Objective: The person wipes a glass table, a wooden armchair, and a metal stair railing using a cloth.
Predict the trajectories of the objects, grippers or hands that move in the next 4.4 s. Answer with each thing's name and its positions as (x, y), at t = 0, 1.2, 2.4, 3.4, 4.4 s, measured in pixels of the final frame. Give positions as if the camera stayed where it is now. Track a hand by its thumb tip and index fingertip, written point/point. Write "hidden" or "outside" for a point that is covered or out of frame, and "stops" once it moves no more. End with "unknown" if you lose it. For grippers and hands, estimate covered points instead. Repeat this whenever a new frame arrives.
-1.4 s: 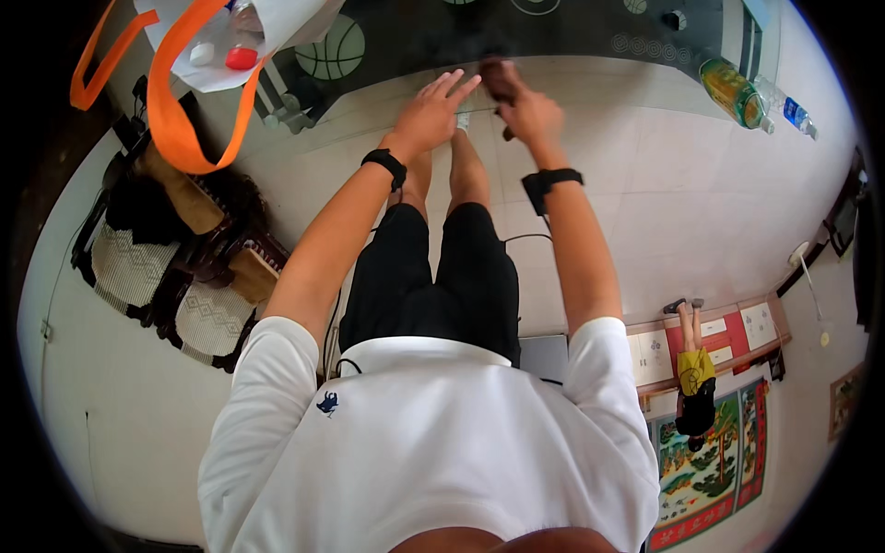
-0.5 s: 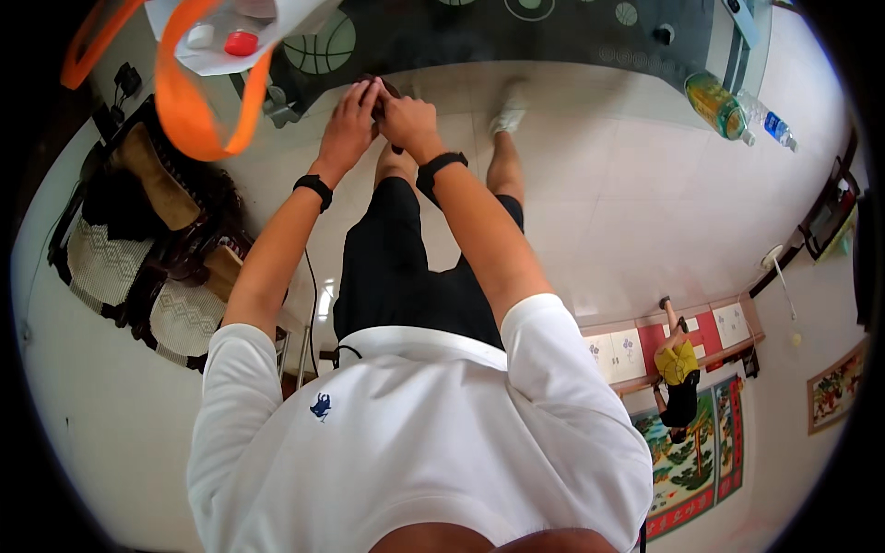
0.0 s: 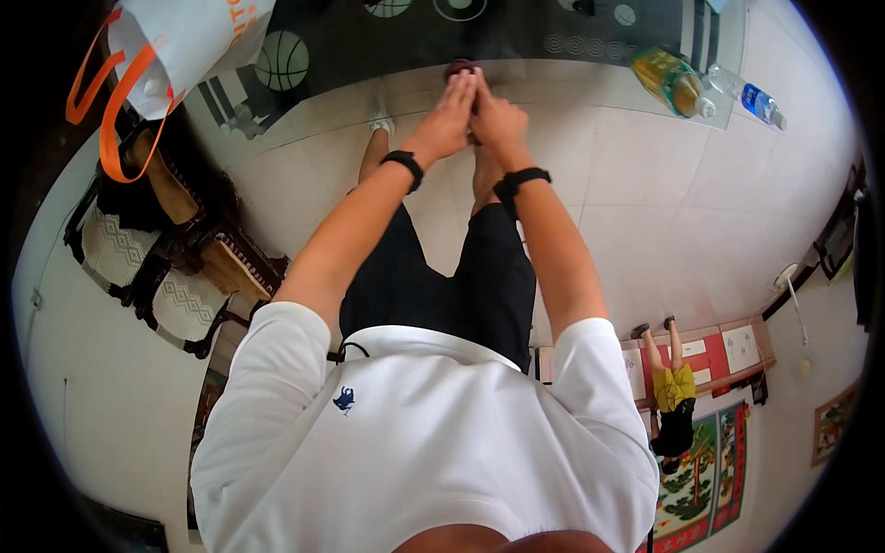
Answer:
dark brown cloth: (460, 69) (382, 65) (496, 39) (390, 85) (535, 73)
yellow-green drink bottle: (671, 82) (671, 82) (671, 82) (671, 82) (675, 57)
left hand: (473, 127)/(472, 72) (416, 104)/(375, 67) (471, 79)/(482, 39) (387, 117)/(365, 109) (543, 95)/(504, 56)
right hand: (468, 105)/(477, 68) (394, 84)/(381, 58) (478, 88)/(486, 48) (482, 129)/(476, 121) (656, 67)/(691, 49)

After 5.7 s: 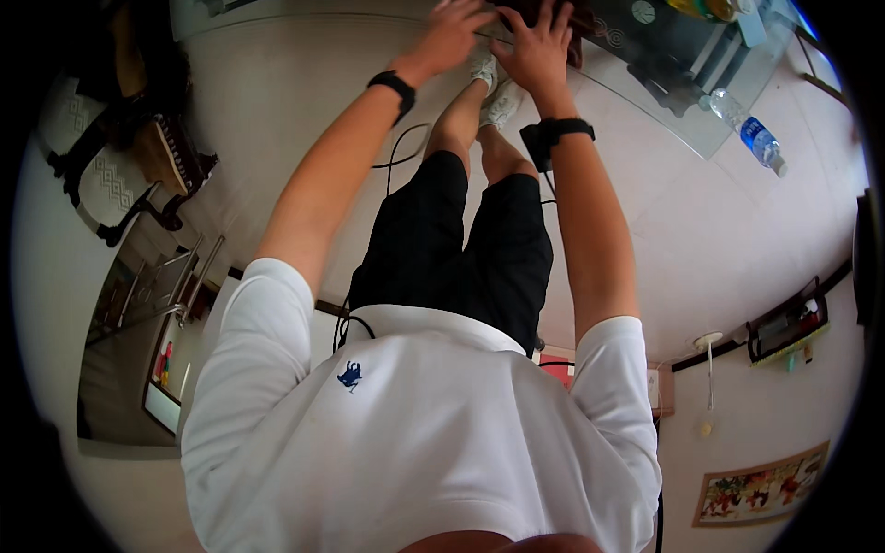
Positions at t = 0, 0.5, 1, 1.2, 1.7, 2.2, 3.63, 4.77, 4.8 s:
dark brown cloth: (550, 19) (658, 69) (565, 45) (449, 6) outside outside outside outside outside
left hand: (471, 33)/(487, 6) (393, 29)/outside (406, 38)/(407, 16) (384, 65)/(388, 47) (306, 16)/outside (319, 12)/(328, 11) (231, 20)/(227, 0) (240, 6)/(238, 1) (242, 5)/(239, 1)
right hand: (504, 39)/(517, 2) (646, 77)/(662, 62) (560, 36)/(585, 32) outside outside outside outside outside outside

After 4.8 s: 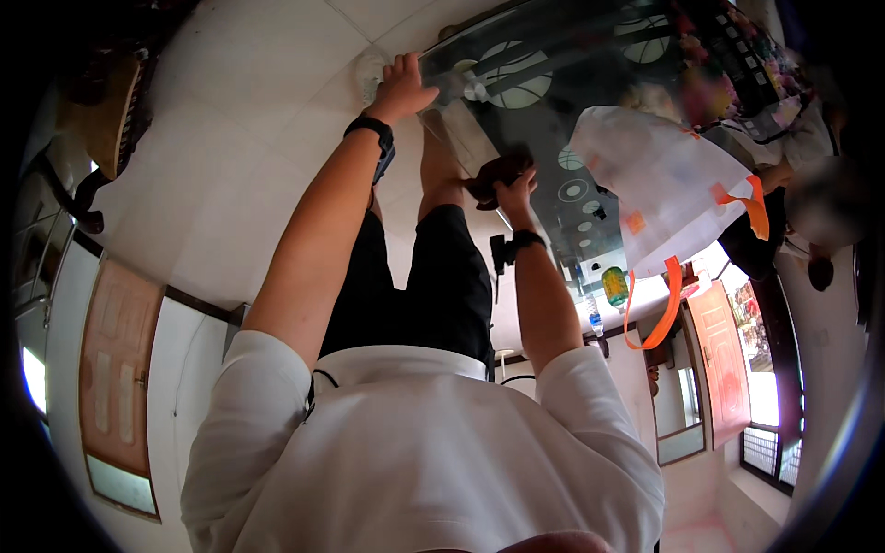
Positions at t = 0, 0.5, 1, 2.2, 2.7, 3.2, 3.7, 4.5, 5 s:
dark brown cloth: (499, 173) (543, 77) (523, 135) (557, 170) (541, 114) (524, 180) (582, 65) (549, 76) (481, 55)
left hand: (434, 90)/(415, 53) (420, 89)/(403, 53) (424, 90)/(405, 54) (424, 91)/(403, 54) (420, 88)/(400, 51) (423, 90)/(400, 54) (426, 91)/(404, 56) (424, 60)/(426, 26) (463, 91)/(446, 52)
right hand: (497, 179)/(530, 163) (512, 89)/(538, 74) (508, 157)/(521, 142) (553, 180)/(563, 174) (528, 129)/(537, 122) (513, 173)/(528, 170) (562, 68)/(603, 71) (562, 67)/(593, 70) (485, 58)/(518, 53)

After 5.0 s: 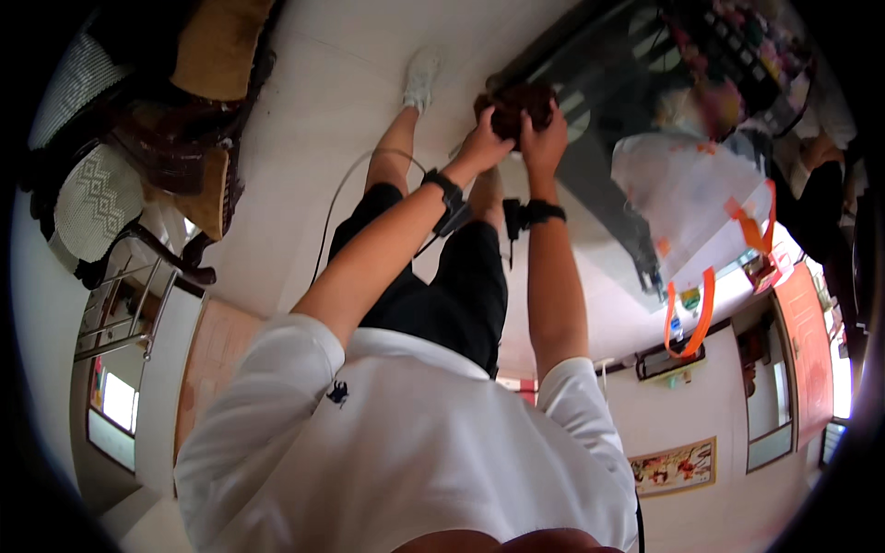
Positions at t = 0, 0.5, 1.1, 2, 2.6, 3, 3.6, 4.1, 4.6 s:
dark brown cloth: (519, 108) (566, 81) (473, 132) (469, 142) (540, 83) (491, 113) (484, 78) (476, 92) (489, 47)
left hand: (512, 143)/(491, 108) (567, 77)/(555, 39) (462, 134)/(451, 102) (487, 135)/(452, 108) (500, 97)/(544, 93) (443, 97)/(485, 115) (470, 68)/(492, 58) (454, 90)/(476, 90) (514, 49)/(552, 43)
right hand: (522, 112)/(549, 99) (564, 70)/(595, 71) (487, 137)/(515, 120) (476, 155)/(496, 136) (530, 109)/(550, 105) (461, 122)/(473, 127) (439, 332)/(465, 348) (423, 381)/(448, 405) (435, 402)/(445, 402)

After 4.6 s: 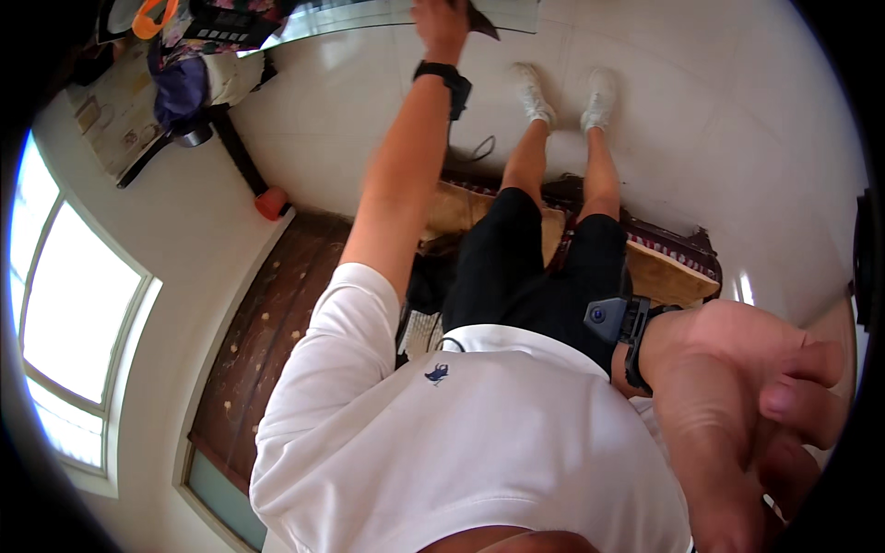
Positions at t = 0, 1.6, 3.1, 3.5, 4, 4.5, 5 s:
dark brown cloth: (477, 19) (517, 77) (367, 272) (352, 250) (371, 271) (346, 241) (354, 246)
left hand: outside (517, 81)/(509, 55) (366, 268)/(358, 274) (356, 246)/(345, 255) (370, 267)/(367, 272) (348, 239)/(343, 243) (364, 246)/(356, 240)

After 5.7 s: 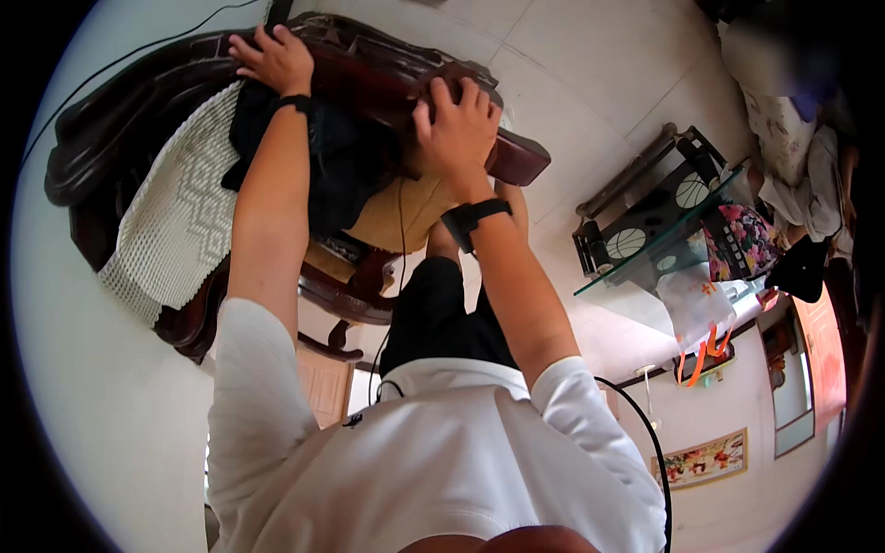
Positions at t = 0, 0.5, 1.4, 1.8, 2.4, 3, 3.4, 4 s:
dark brown cloth: (463, 86) (548, 134) (551, 143) (547, 157) (533, 140) (521, 120) (519, 115) (496, 101)
left hand: (283, 24)/(261, 19) (286, 29)/(274, 23) (287, 28)/(273, 22) (283, 29)/(269, 24) (285, 27)/(269, 20) (283, 30)/(276, 21) (300, 27)/(305, 21) (301, 28)/(311, 33)
right hand: (426, 103)/(440, 82) (544, 140)/(541, 133) (561, 144)/(555, 135) (552, 160)/(551, 157) (550, 154)/(541, 140) (496, 138)/(511, 124) (515, 135)/(521, 122) (495, 108)/(491, 98)

